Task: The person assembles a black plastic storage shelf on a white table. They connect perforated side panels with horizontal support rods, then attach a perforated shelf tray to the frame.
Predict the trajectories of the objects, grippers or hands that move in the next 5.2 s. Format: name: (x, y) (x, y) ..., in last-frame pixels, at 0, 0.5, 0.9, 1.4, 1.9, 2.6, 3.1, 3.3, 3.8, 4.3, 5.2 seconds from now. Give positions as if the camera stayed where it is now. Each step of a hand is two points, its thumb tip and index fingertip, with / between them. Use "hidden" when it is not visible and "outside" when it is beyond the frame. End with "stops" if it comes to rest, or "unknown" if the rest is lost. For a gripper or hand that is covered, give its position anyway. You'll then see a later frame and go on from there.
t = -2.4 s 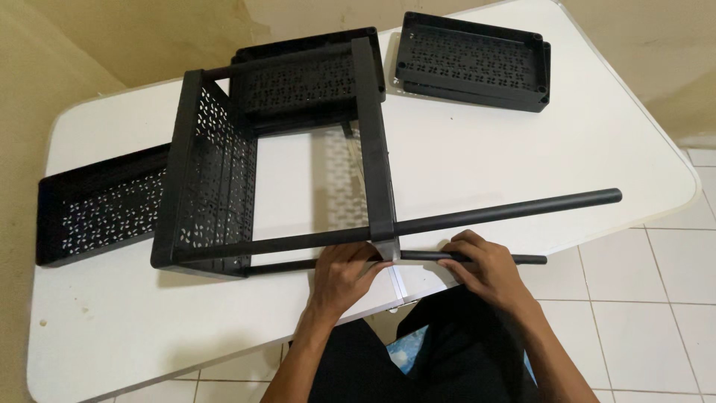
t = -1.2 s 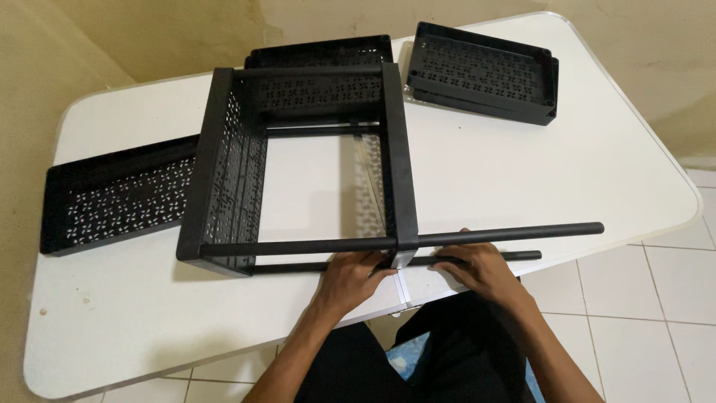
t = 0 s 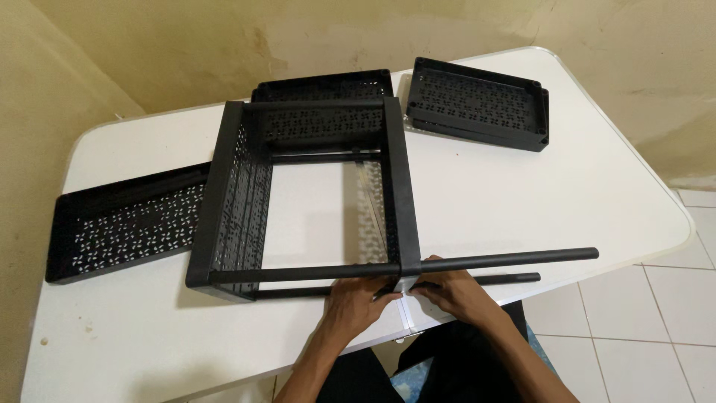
black plastic shelf frame: (311, 199) (312, 208) (308, 218) (308, 210) (312, 218) (312, 205) (305, 211) (297, 217) (300, 225) (324, 233) (318, 229)
black support rod: (475, 281) (475, 286) (476, 114) stops
left hand: (400, 299)/(389, 286) (399, 317)/(385, 288) (366, 293)/(360, 260) (362, 274)/(365, 257) (375, 282)/(373, 263) (381, 307)/(379, 291) (364, 299)/(364, 286) (264, 307)/(252, 304) (148, 242)/(126, 201) (244, 307)/(221, 290) (191, 305)/(196, 284)
right hand: (418, 294)/(414, 284) (418, 314)/(421, 301) (435, 277)/(438, 260) (432, 273)/(431, 262) (391, 222)/(418, 200) (404, 262)/(436, 215) (400, 272)/(417, 234) (428, 264)/(460, 201) (426, 216)/(447, 159) (410, 315)/(444, 277) (416, 321)/(437, 305)

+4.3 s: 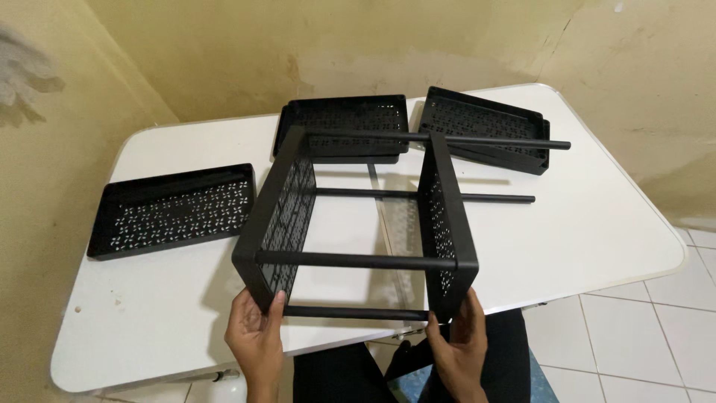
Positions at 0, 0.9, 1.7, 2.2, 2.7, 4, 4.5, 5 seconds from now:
black plastic shelf frame: (360, 229) (356, 225) (356, 225) (356, 225) (356, 225) (354, 211) stops
black support rod: hidden hidden (173, 222) (156, 345) (552, 265) (500, 235) (496, 305) (506, 287)
black support rod: hidden hidden (183, 215) (168, 348) (603, 292) (502, 201) stops
left hand: (279, 296)/(260, 279) (229, 293)/(235, 274) (174, 228)/(178, 210) (170, 356)/(185, 324) (360, 330)/(359, 314) (427, 301)/(412, 280) (413, 305)/(414, 290) (414, 304)/(412, 292)
right hand: (432, 316)/(466, 282) (434, 327)/(456, 313) (258, 375)/(240, 359) (220, 393)/(214, 372) (527, 330)/(514, 316) (508, 264)/(509, 259) (527, 316)/(520, 300) (468, 305)/(460, 286)

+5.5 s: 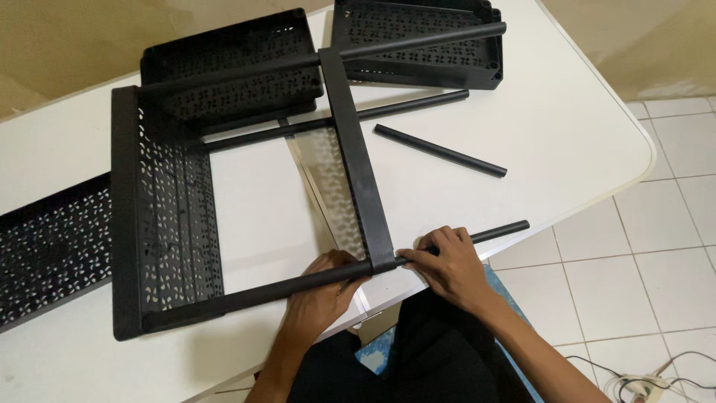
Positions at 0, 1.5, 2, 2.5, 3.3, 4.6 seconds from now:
left hand: (369, 278)/(357, 268) (369, 278)/(367, 262) (371, 277)/(359, 265) (361, 283)/(359, 262) (349, 285)/(333, 276) (349, 283)/(328, 272)

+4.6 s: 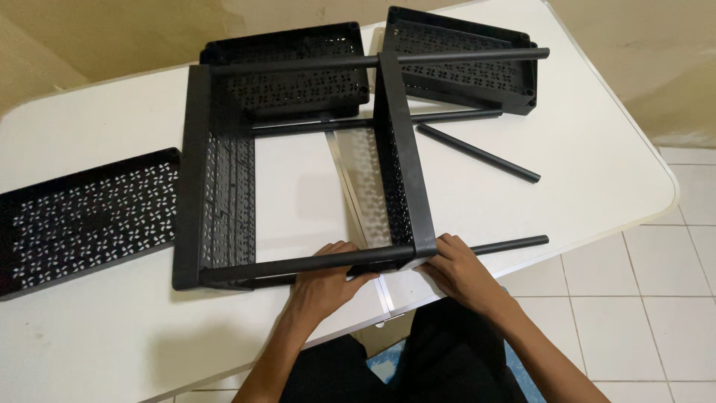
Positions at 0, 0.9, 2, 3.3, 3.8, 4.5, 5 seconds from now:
black support rod: (478, 153) (478, 153) (478, 153) (470, 153) (507, 200) (509, 228) (513, 235)
left hand: (377, 278)/(357, 266) (393, 277)/(380, 260) (384, 274)/(375, 263) (380, 311)/(391, 292) (404, 245)/(398, 223) (399, 256)/(382, 256) (403, 258)/(384, 260)
right hand: (425, 272)/(419, 260) (423, 274)/(424, 261) (426, 268)/(421, 258) (455, 165)/(463, 129) (498, 205)/(487, 191) (488, 244)/(469, 223) (480, 249)/(463, 230)

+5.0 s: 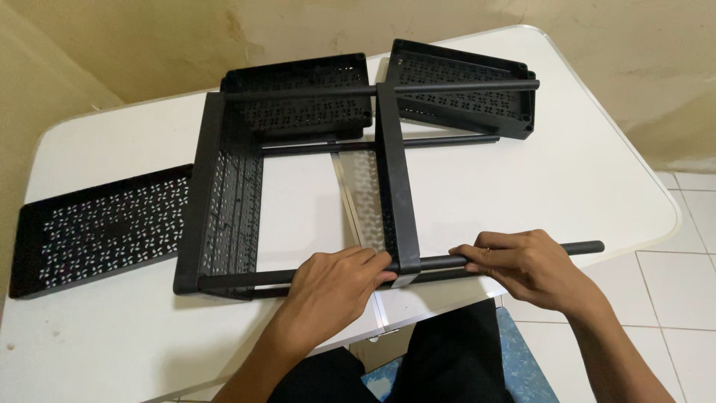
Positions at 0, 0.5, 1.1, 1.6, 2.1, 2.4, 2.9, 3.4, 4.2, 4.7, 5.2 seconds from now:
black plastic shelf frame: (300, 193) (300, 203) (296, 214) (296, 214) (296, 214) (296, 214) (296, 214) (296, 214) (299, 195) (221, 236) (168, 262)
black support rod: (510, 255) (513, 256) (361, 294) stops
black perforated shelf tray: (103, 229) (103, 229) (103, 229) (110, 226) (2, 338) (49, 401) (354, 329) (495, 343) (657, 335) (629, 288) (525, 223)
left hand: (390, 276)/(373, 277) (357, 280)/(350, 249) (214, 328)/(202, 302) (145, 269)/(137, 257) (53, 379)/(36, 377) outside outside outside/(498, 391) (410, 266)/(406, 262) (337, 309)/(330, 309) (289, 325)/(245, 321)
right hand: (470, 269)/(454, 249) (453, 273)/(439, 246) (375, 337)/(368, 314) (326, 320)/(314, 290) (329, 327)/(316, 300) (293, 380)/(293, 330) (395, 375)/(358, 345) (456, 345)/(416, 323) (547, 318)/(502, 297) (545, 302)/(506, 286) (501, 277)/(478, 275)

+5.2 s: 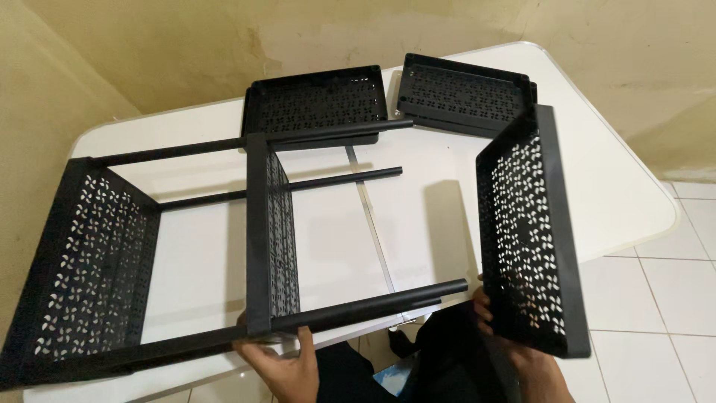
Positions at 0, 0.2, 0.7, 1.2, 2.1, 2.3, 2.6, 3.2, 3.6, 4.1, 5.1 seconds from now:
black plastic shelf frame: (190, 257) (199, 250) (205, 245) (203, 245) (201, 246) (200, 247) (202, 243) (206, 242) (184, 243) (184, 243) (170, 236)
black support rod: (375, 315) (375, 315) (377, 306) (377, 306) (373, 306) (372, 304) (372, 302) (375, 303) (372, 310) (372, 306) (365, 301)
black perforated shelf tray: (530, 233) (498, 213) (472, 207) (462, 196) (468, 193) (465, 196) (454, 196) (443, 190) (428, 196) (436, 195) (423, 194)
left hand: (300, 324)/(258, 319) (342, 342)/(297, 347) (504, 312)/(481, 267) (490, 285)/(483, 257) (419, 305)/(411, 293) (418, 299)/(409, 293) (417, 296)/(409, 289) (419, 297)/(410, 288) (422, 297)/(416, 291) (399, 312)/(394, 286) (273, 326)/(263, 312)
right hand: (506, 285)/(483, 283) (486, 273)/(469, 267) (479, 272)/(464, 269) (501, 303)/(483, 270) (462, 279)/(460, 270) (468, 274)/(464, 264) (466, 284)/(469, 269) (449, 286)/(451, 277) (441, 292)/(443, 282) (446, 286)/(450, 268) (404, 335)/(407, 313)

